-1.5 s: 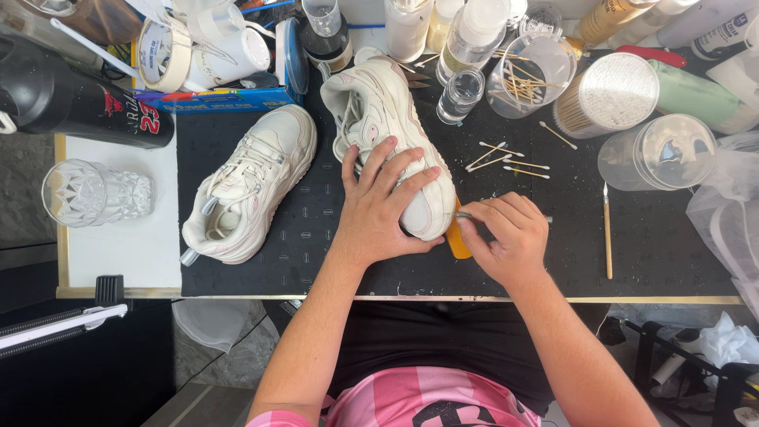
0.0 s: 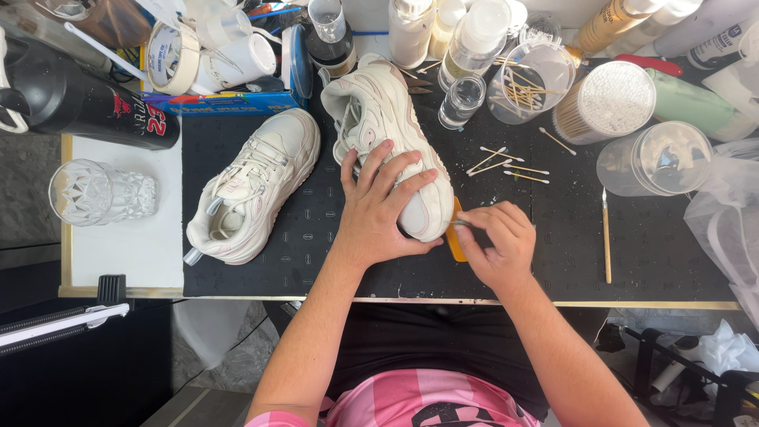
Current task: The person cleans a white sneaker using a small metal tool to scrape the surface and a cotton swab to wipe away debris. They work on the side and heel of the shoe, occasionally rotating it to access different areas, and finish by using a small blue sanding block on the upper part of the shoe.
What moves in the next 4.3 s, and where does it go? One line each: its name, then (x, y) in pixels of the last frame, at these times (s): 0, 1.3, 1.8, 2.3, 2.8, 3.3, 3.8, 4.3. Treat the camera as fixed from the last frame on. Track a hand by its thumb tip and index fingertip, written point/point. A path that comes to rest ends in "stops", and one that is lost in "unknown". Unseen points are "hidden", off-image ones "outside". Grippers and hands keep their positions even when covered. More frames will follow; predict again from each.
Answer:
gray and red utility knife: (492, 227) (485, 243) (538, 227) (550, 229) (541, 227) stops
left hand: (436, 247)/(434, 178) (438, 248)/(431, 179) (452, 243)/(434, 178) (452, 228)/(430, 180) (425, 220)/(419, 179) stops
right hand: (458, 224)/(462, 218) (449, 239)/(453, 231) (501, 216)/(504, 203) (512, 227)/(515, 211) (647, 239)/(667, 226) (497, 146)/(504, 130) (484, 128)/(488, 112) (519, 188)/(526, 178)

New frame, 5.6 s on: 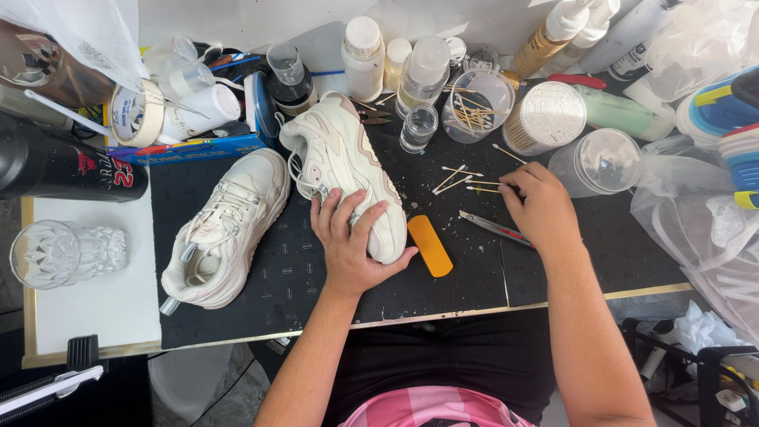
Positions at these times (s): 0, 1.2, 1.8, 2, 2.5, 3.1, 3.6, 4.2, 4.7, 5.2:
gray and red utility knife: (500, 230) (500, 230) (500, 230) (500, 230) (500, 230) (500, 230) (494, 231) (431, 246) stops
wooden cotton swab: (489, 183) (440, 114) (434, 115) (445, 134) (420, 237) (435, 226) (479, 177) stops
left hand: (418, 250)/(385, 208) (415, 247)/(378, 203) (415, 247)/(372, 200) (414, 246)/(369, 199) (413, 245)/(368, 199) (414, 246)/(372, 200) (410, 240)/(382, 203) stops
right hand: (502, 187)/(503, 181) (453, 117)/(450, 110) (440, 112)/(439, 111) (458, 145)/(460, 136) (423, 242)/(420, 236) (443, 227)/(442, 222) (479, 234)/(488, 217) (412, 247)/(412, 231) (411, 252)/(410, 239) (410, 251)/(409, 238)

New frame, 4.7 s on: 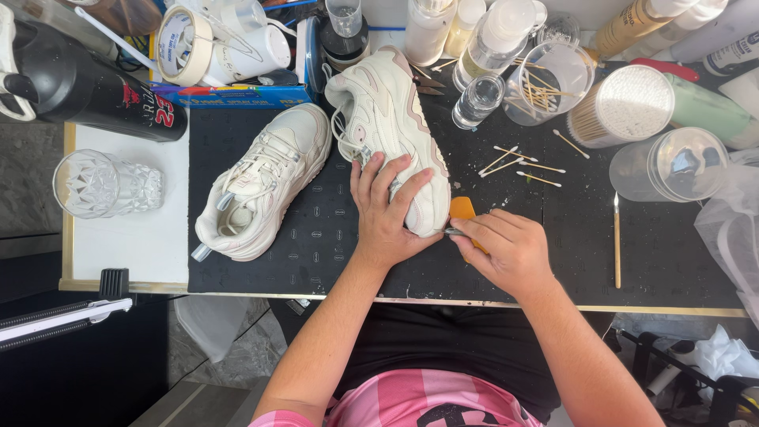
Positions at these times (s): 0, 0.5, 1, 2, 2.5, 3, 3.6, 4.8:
gray and red utility knife: (484, 236) (481, 232) (480, 231) (487, 218) (482, 220) (481, 217) (478, 210) (480, 224)
right hand: (454, 234)/(457, 221) (452, 233)/(455, 219) (449, 232)/(452, 218) (459, 211)/(462, 204) (454, 217)/(460, 208) (454, 212)/(460, 204) (454, 205)/(460, 198) (450, 218)/(458, 210)

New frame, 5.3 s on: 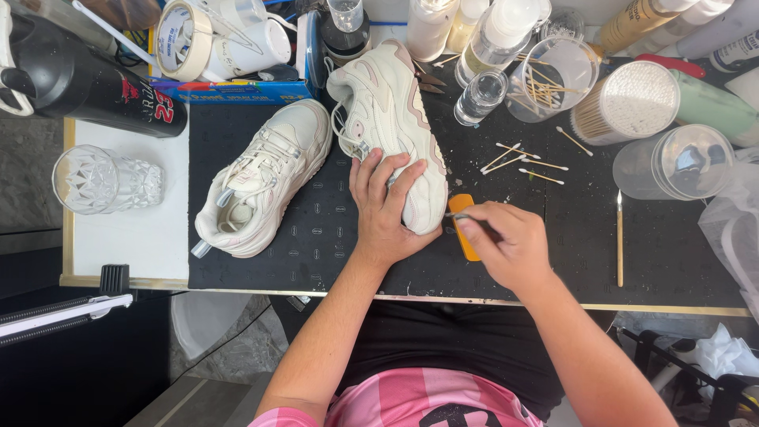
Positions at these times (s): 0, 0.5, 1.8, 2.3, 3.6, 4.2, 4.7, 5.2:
white sneaker: (388, 130) (386, 132) (378, 137) (381, 151) (541, 211) (545, 214) stops
gray and red utility knife: (489, 223) (509, 225) (570, 253) stops
left hand: (441, 217)/(423, 167) (445, 234)/(426, 168) (354, 145)/(343, 134) (356, 126)/(335, 126) (482, 272)/(396, 188) (464, 241)/(443, 198) (469, 237)/(444, 186) (432, 215)/(439, 182)
right hand: (460, 222)/(462, 215) (498, 218)/(485, 210) (432, 234)/(451, 172) (420, 231)/(429, 195) (558, 261)/(535, 193) (569, 262)/(543, 190) (565, 265)/(542, 191) (561, 264)/(539, 194)

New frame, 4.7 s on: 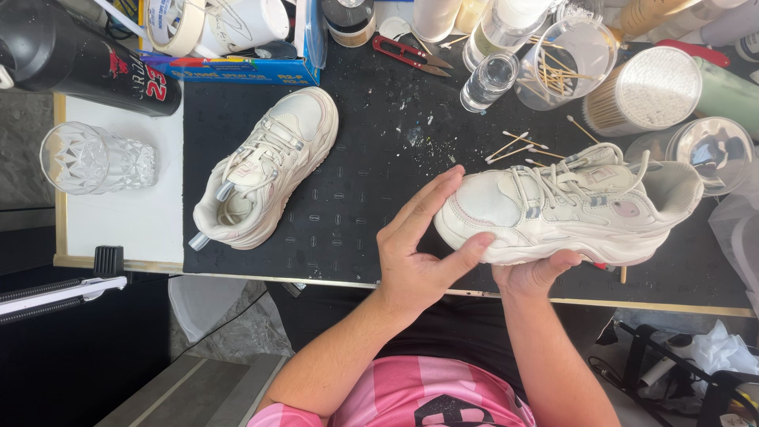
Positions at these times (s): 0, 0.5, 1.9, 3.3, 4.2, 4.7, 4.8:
white sneaker: (567, 211) (566, 210) (418, 297) (403, 293) (381, 300) stops
blue folded sandpaper: hidden hidden hidden (577, 52) (491, 208) (505, 224) (501, 218)
left hand: (481, 232)/(457, 177) (443, 207)/(451, 171) (425, 219)/(435, 207) (377, 218)/(416, 210) (484, 220)/(491, 185) (482, 234)/(478, 225) (478, 226)/(475, 217)
right hand: (578, 263)/(557, 183) (574, 261)/(553, 185) (607, 105)/(615, 94) (601, 49)/(603, 25) (510, 225)/(518, 219) (554, 238)/(519, 213) (531, 246)/(514, 213)

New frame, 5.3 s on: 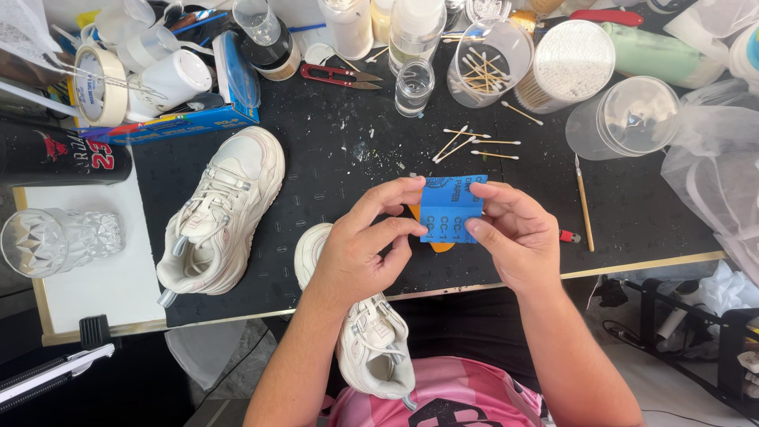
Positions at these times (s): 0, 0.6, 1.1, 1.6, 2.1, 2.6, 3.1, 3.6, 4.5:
gray and red utility knife: (566, 236) (566, 236) (521, 224) (516, 214) (532, 221) stops
blue folded sandpaper: (452, 209) (443, 206) (404, 187) (401, 188) (367, 181) (320, 180) (330, 171) (326, 166) (382, 179)
red thread snips: (340, 77) (340, 77) (340, 77) (340, 77) (340, 77) (327, 84) (319, 92) (361, 135) (400, 192)
left hand: (409, 235)/(422, 229) (430, 247)/(432, 197) (402, 199)/(388, 171) (403, 200)/(409, 187) (380, 186)/(367, 163) (332, 181)/(314, 159) (334, 176)/(323, 153) (344, 175)/(322, 148) (383, 196)/(361, 156)
right hand: (472, 225)/(476, 190) (468, 221)/(469, 185) (509, 233)/(513, 205) (523, 202)/(532, 195) (440, 190)/(437, 173) (371, 114)/(364, 91) (339, 119)/(346, 104) (372, 143)/(375, 127) (414, 209)/(407, 198)

